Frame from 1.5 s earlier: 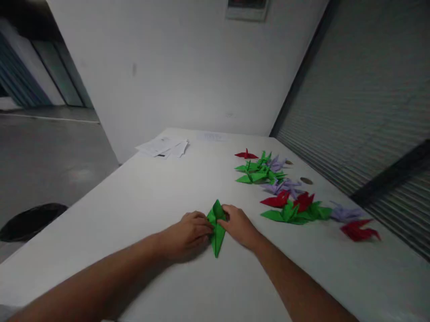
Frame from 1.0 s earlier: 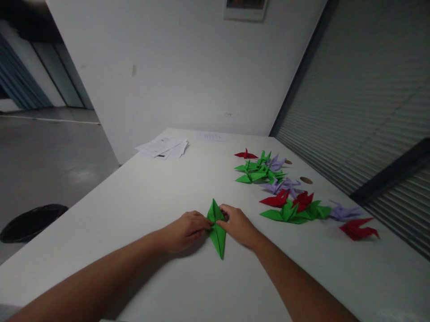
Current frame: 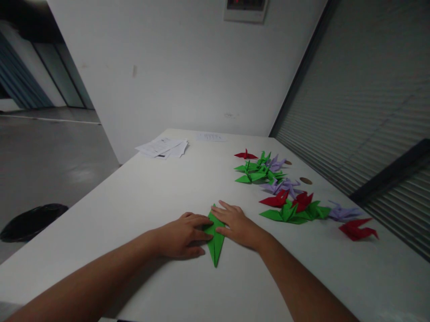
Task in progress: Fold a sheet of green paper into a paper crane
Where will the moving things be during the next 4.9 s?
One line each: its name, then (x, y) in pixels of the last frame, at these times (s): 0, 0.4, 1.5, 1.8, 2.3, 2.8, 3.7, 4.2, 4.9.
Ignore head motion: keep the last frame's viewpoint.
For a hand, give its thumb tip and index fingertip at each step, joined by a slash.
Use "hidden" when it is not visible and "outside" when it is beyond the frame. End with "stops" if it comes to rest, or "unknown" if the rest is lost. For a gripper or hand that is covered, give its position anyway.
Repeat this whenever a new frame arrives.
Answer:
folded green paper: (215, 235) (215, 234) (215, 232) (215, 232) (217, 232) (214, 236) (205, 235) (208, 238) (209, 239)
left hand: (203, 255)/(215, 239) (203, 253)/(209, 247) (200, 248)/(210, 235) (204, 248)/(215, 235) (201, 246)/(214, 233) (207, 232)/(216, 214) (202, 227)/(204, 207) (197, 232)/(206, 222) (198, 230)/(208, 234)
right hand: (216, 230)/(208, 213) (217, 228)/(212, 207) (227, 229)/(214, 231) (226, 230)/(215, 233) (229, 227)/(218, 222) (218, 224)/(209, 210) (211, 229)/(203, 212) (216, 230)/(208, 226) (215, 239)/(212, 237)

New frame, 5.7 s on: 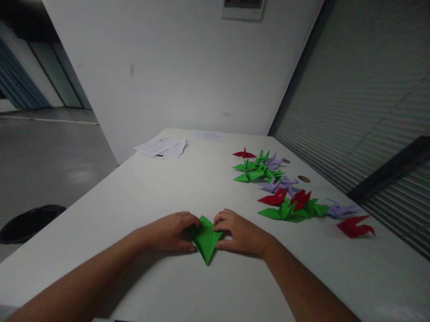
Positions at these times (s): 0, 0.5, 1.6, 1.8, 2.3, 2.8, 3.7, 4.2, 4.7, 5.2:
left hand: (191, 250)/(202, 229) (192, 244)/(192, 243) (191, 234)/(197, 226) (188, 230)/(197, 223) (190, 225)/(198, 214) (192, 224)/(198, 214) stops
right hand: (216, 249)/(211, 237) (217, 248)/(216, 241) (215, 229)/(206, 218) (216, 229)/(204, 215) (213, 226)/(206, 211) (213, 224)/(209, 212) (218, 233)/(208, 222) (214, 233)/(210, 225) (209, 230)/(205, 218) (206, 215)/(216, 227)

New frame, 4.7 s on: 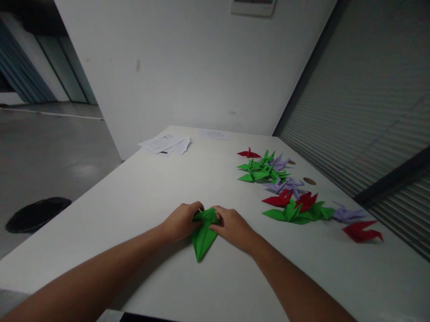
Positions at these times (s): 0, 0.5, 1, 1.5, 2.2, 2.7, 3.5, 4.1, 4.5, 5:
folded green paper: (204, 233) (205, 231) (205, 231) (205, 232) (206, 230) (207, 230) (212, 232) (215, 233) (217, 235) (218, 237)
left hand: (197, 222)/(203, 215) (198, 222)/(202, 215) (197, 222)/(202, 216) (197, 223)/(202, 217) (195, 221)/(194, 219) (196, 221)/(197, 215) (199, 223)/(200, 221) (201, 226)/(203, 221) (207, 216)/(204, 215) (208, 221)/(204, 220)
right hand: (212, 228)/(208, 217) (209, 213)/(220, 226) (211, 222)/(215, 223) (209, 227)/(211, 226) (210, 224)/(211, 224) (210, 223)/(211, 225) (208, 218)/(212, 225) (210, 219)/(213, 223) (207, 214)/(212, 223) (207, 216)/(212, 224)

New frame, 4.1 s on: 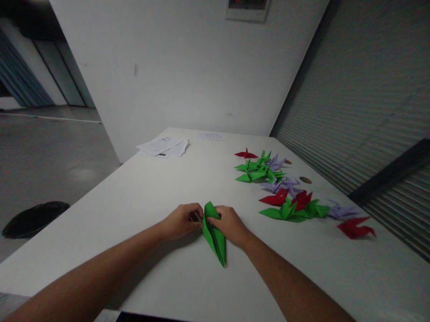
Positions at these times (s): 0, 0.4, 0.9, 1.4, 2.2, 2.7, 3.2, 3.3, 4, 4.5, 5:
left hand: (200, 226)/(202, 221) (206, 216)/(202, 215) (206, 221)/(202, 220) (200, 213)/(197, 209) (203, 223)/(204, 225) (205, 229)/(206, 229) (204, 244)/(211, 218) (204, 244)/(210, 215) (207, 257)/(212, 213) (208, 265)/(212, 215) (206, 249)/(211, 206)
right hand: (208, 219)/(211, 223) (206, 214)/(211, 223) (205, 216)/(210, 224) (209, 222)/(210, 225) (212, 225)/(218, 230) (212, 231)/(207, 210) (210, 239)/(204, 217) (210, 241)/(204, 216) (207, 237)/(204, 214) (215, 225)/(213, 215) (218, 229)/(219, 227)

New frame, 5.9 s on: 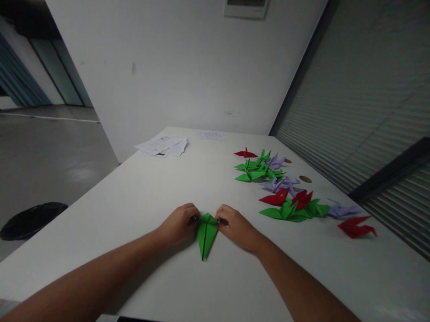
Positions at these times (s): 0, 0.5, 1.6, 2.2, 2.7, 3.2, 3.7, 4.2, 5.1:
folded green paper: (207, 233) (206, 221) (205, 218) (204, 208) (201, 211) (201, 213) (202, 216) stops
left hand: (194, 222)/(199, 224) (203, 214)/(196, 209) (203, 211)/(196, 210) (203, 222)/(210, 209) (200, 208)/(203, 203) (198, 209)/(202, 203) (198, 222)/(204, 203) (204, 214)/(201, 201) (204, 215)/(201, 214)
right hand: (218, 224)/(216, 227) (214, 215)/(218, 213) (210, 214)/(215, 214) (207, 226)/(204, 219) (217, 220)/(204, 210) (212, 220)/(205, 213) (213, 218)/(207, 214) (210, 215)/(217, 209) (212, 209)/(213, 211)

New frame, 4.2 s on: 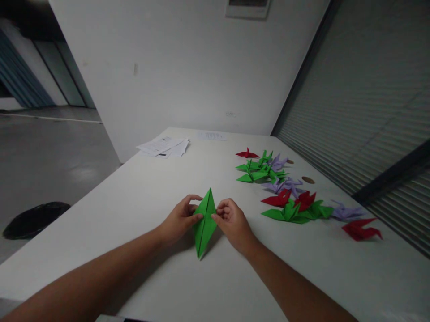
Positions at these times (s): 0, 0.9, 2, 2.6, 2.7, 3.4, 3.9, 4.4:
left hand: (206, 215)/(203, 202) (205, 216)/(202, 215) (202, 212)/(196, 212) (203, 218)/(197, 217) (204, 218)/(198, 215) (207, 219)/(197, 203) (208, 221)/(198, 204) (201, 216)/(198, 209)
right hand: (211, 216)/(218, 210) (214, 210)/(215, 212) (208, 219)/(214, 216) (205, 222)/(211, 219) (205, 222)/(211, 219) (207, 220)/(207, 218) (207, 222)/(205, 220) (208, 218)/(208, 216)

